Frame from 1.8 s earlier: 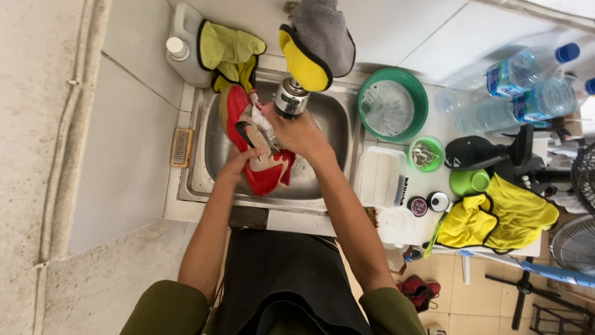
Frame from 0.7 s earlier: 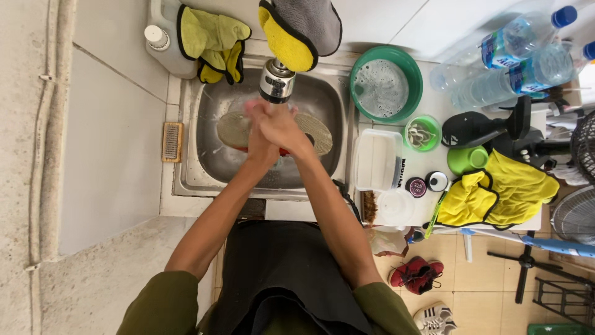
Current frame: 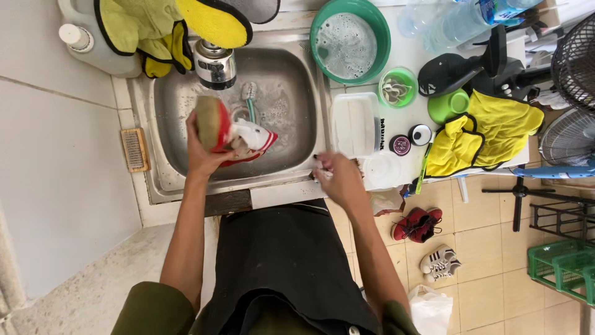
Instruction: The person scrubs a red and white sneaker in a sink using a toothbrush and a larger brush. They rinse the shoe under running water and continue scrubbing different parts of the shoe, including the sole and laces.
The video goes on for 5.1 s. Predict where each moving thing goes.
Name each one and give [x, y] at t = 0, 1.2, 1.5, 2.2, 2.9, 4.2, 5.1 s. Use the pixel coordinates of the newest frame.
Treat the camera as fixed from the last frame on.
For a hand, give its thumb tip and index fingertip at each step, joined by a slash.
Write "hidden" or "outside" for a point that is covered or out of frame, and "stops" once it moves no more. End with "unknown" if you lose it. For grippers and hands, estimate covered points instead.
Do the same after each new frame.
red and white sneaker: [232, 133] [152, 158] [154, 159] [157, 160] [160, 159] [171, 153] [185, 137]
black scrub brush with white bristles: [324, 169] [226, 110] [226, 104] [235, 91] [227, 97] [242, 113] [321, 118]
left hand: [245, 157]/[194, 105] [186, 167]/[98, 162] [191, 170]/[103, 163] [197, 172]/[107, 162] [197, 170]/[109, 161] [206, 167]/[125, 154] [218, 155]/[140, 135]
right hand: [315, 177]/[319, 165] [219, 84]/[214, 72] [227, 78]/[209, 100] [242, 54]/[227, 67] [234, 60]/[220, 74] [228, 115]/[231, 104] [248, 88]/[249, 71]

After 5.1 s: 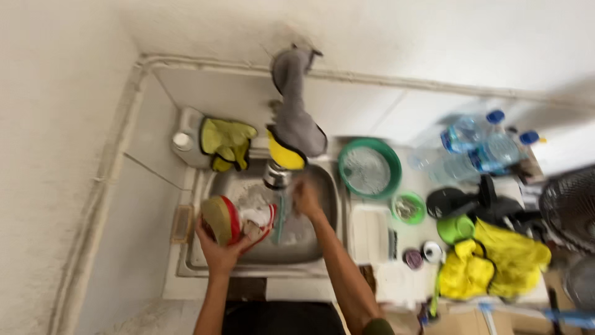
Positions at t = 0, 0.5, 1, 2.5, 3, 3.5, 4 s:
red and white sneaker: [236, 220] [305, 239] [305, 247] [295, 273] [270, 279] [267, 273] [261, 279]
black scrub brush with white bristles: [343, 222] [371, 229] [365, 223] [317, 290] [287, 273] [265, 317] [275, 274]
left hand: [255, 239]/[200, 212] [302, 221]/[301, 229] [289, 229]/[289, 221] [268, 263]/[294, 275] [253, 256]/[280, 255] [252, 279]/[264, 274] [268, 302]/[269, 293]
right hand: [287, 189]/[291, 177] [361, 236]/[367, 221] [360, 231]/[365, 219] [317, 297]/[305, 292] [295, 253]/[298, 257] outside/[254, 327] [279, 284]/[262, 266]

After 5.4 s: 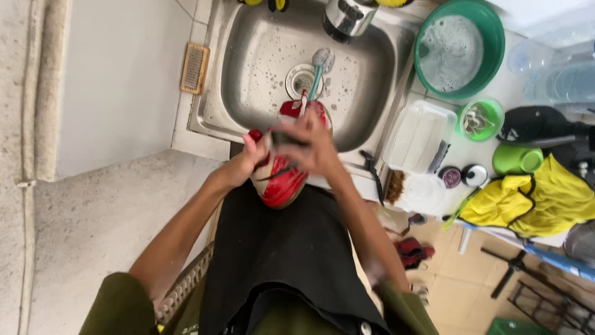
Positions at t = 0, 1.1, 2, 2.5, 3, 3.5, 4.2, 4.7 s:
red and white sneaker: [287, 158] [329, 128] [320, 141] [325, 147] [315, 158] [295, 165] [292, 145] [283, 150]
black scrub brush with white bristles: [286, 142] [310, 158] [342, 163] [340, 147] [326, 183] [314, 166] [282, 169] [299, 158]
left hand: [255, 134]/[298, 128] [302, 85]/[326, 154] [284, 114]/[300, 153] [274, 119]/[297, 158] [283, 141]/[295, 176] [259, 159]/[288, 168] [258, 141]/[295, 146] [237, 150]/[284, 158]
right hand: [278, 158]/[277, 127] [287, 160]/[308, 168] [336, 173]/[327, 162] [312, 200]/[298, 193] [309, 200]/[293, 192] [305, 183]/[305, 157] [275, 188]/[273, 162] [293, 170]/[295, 156]

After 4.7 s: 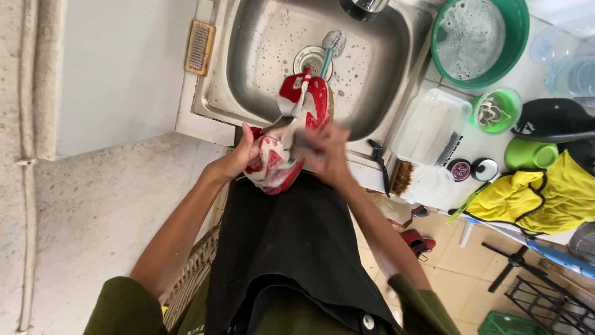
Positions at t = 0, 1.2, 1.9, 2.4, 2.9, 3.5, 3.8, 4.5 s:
red and white sneaker: [289, 133] [292, 130] [276, 110] [279, 108] [278, 105] [281, 102] [279, 103] [286, 117]
black scrub brush with white bristles: [305, 142] [327, 96] [370, 101] [427, 126] [326, 152] [314, 146] [298, 162] [315, 134]
left hand: [242, 131]/[289, 141] [282, 164]/[271, 155] [306, 159]/[298, 117] [308, 118]/[295, 119] [309, 108]/[304, 100] [313, 106]/[304, 111] [312, 107]/[307, 109] [298, 117]/[291, 114]
right hand: [298, 154]/[301, 141] [310, 102]/[321, 79] [357, 103]/[372, 97] [410, 131]/[436, 126] [316, 164]/[316, 146] [308, 160]/[303, 145] [299, 172]/[287, 165] [305, 153]/[302, 129]

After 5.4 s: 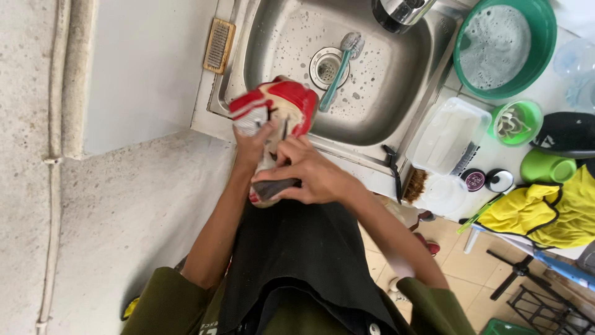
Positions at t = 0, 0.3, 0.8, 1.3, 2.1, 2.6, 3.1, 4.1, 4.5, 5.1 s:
red and white sneaker: [277, 130] [293, 138] [279, 137] [315, 116] [310, 122] [307, 126] [288, 131] [278, 151] [276, 145] [282, 146]
black scrub brush with white bristles: [273, 187] [291, 166] [297, 177] [458, 136] [472, 140] [417, 141] [290, 144] [304, 105] [295, 162] [292, 159]
left hand: [287, 125]/[267, 104] [303, 139]/[289, 116] [275, 118]/[266, 111] [315, 148]/[302, 135] [304, 142]/[311, 138] [299, 148]/[313, 132] [297, 159]/[305, 143] [284, 202]/[300, 156] [272, 189]/[298, 127] [281, 186]/[293, 130]
right hand: [272, 206]/[256, 182] [281, 188]/[268, 166] [291, 196]/[285, 166] [445, 133]/[472, 134] [462, 135]/[488, 134] [401, 147]/[425, 132] [287, 163]/[275, 144] [295, 120]/[293, 93] [294, 180]/[286, 161] [301, 136]/[303, 120]

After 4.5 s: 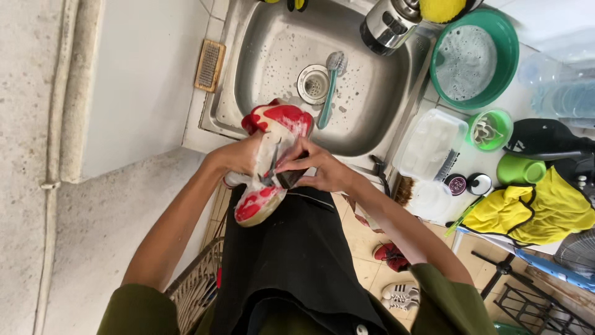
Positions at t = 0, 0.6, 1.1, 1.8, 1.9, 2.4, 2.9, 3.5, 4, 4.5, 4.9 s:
red and white sneaker: [271, 158] [276, 159] [283, 153] [322, 104] [316, 95] [325, 106] [360, 113] [379, 120] [381, 122] [383, 128] [367, 114]
black scrub brush with white bristles: [290, 174] [286, 171] [299, 141] [310, 174] [330, 153] [391, 144] [438, 151] [352, 191] [406, 126] [350, 180] [364, 157]
left hand: [268, 201]/[291, 140] [276, 198]/[286, 143] [279, 134]/[300, 123] [272, 110]/[333, 99] [269, 129]/[303, 98] [268, 131]/[296, 106] [324, 146]/[354, 106] [295, 145]/[371, 116] [325, 153]/[383, 121] [296, 143]/[385, 127] [276, 139]/[354, 99]
right hand: [290, 192]/[281, 173] [294, 148]/[296, 133] [287, 151]/[286, 135] [304, 185]/[293, 183] [316, 161]/[319, 151] [396, 154]/[421, 148] [433, 147]/[454, 143] [342, 200]/[349, 182] [377, 135]/[419, 112] [344, 197]/[347, 176] [349, 167]/[368, 147]

